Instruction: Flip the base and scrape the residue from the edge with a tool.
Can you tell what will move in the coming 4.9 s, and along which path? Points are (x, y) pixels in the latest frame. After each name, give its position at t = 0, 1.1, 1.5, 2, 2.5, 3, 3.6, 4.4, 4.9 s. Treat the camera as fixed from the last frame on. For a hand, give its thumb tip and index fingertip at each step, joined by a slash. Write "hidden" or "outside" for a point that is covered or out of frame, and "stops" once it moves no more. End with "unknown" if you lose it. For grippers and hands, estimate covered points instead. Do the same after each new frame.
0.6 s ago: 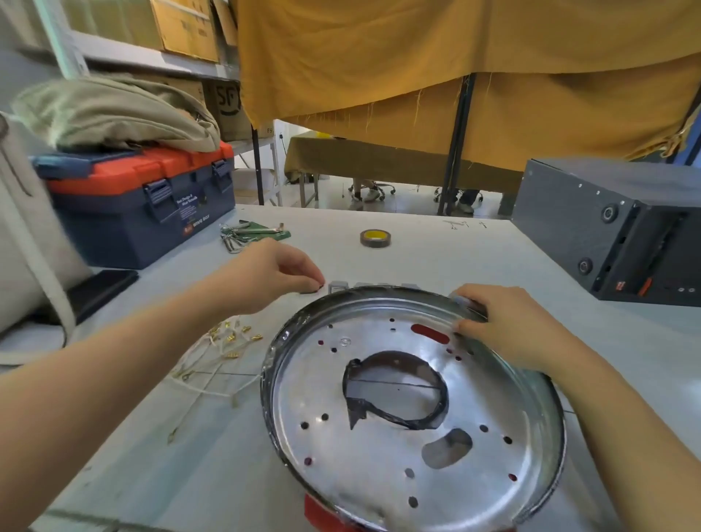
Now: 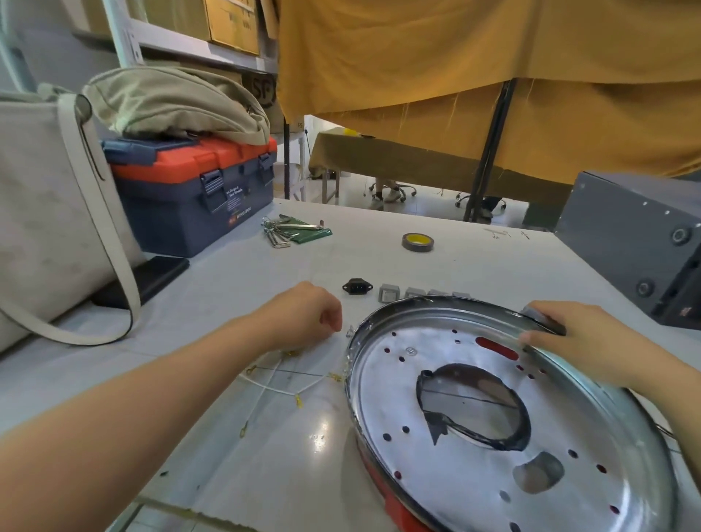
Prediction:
round metal base plate: (498, 422) (501, 429) (500, 425) (536, 444) (551, 449) stops
green and yellow screwdriver: hidden (662, 429) (662, 429) (603, 354) (546, 280) (569, 291) (664, 357) (664, 440) (678, 438)
slim gray metal scraping tool: (543, 319) (617, 306) (672, 352) (635, 336) (688, 274) (653, 265) (692, 315) (662, 385) hidden
left hand: (327, 323)/(339, 327) (378, 337)/(382, 342) (389, 337)/(389, 303) (458, 322)/(449, 286) (531, 286)/(538, 247) (576, 292)/(589, 308) (699, 368)/(632, 315) (675, 434)/(619, 354) (673, 433)/(619, 354)
right hand: (516, 333)/(532, 339) (591, 297)/(581, 330) (662, 343)/(644, 348) (615, 378)/(609, 374) (615, 294)/(650, 284) (633, 291)/(647, 244) (649, 327)/(650, 340) (662, 391)/(680, 413) (694, 406)/(672, 405)

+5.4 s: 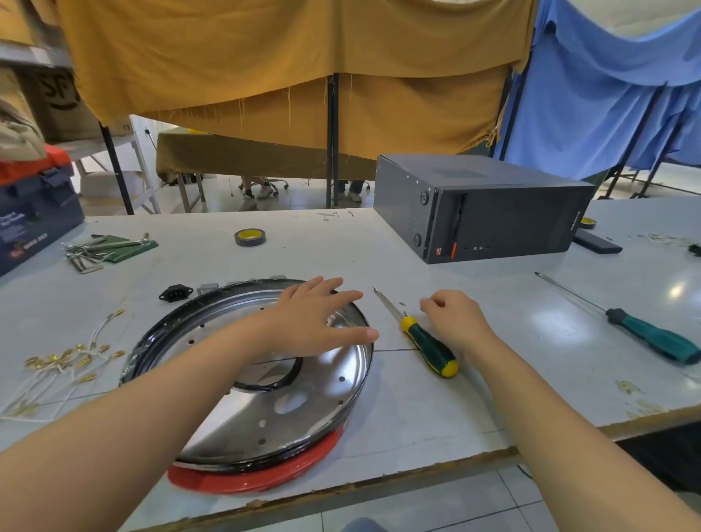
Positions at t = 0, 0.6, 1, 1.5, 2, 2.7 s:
round metal base plate: (252, 376) (249, 364) (292, 260) (323, 243) (341, 253) (339, 256)
red plastic ring: (256, 475) (256, 475) (256, 475) (265, 386) (269, 381) (294, 365)
left hand: (372, 332)/(366, 289) (213, 309)/(203, 294) (191, 272)/(212, 305) (232, 310)/(243, 308) (235, 309)/(245, 308) (236, 305)/(250, 300)
right hand: (425, 294)/(425, 308) (361, 311)/(367, 326) (391, 269)/(382, 276) (381, 256)/(385, 259) (391, 261)/(392, 267) (386, 272)/(388, 277)

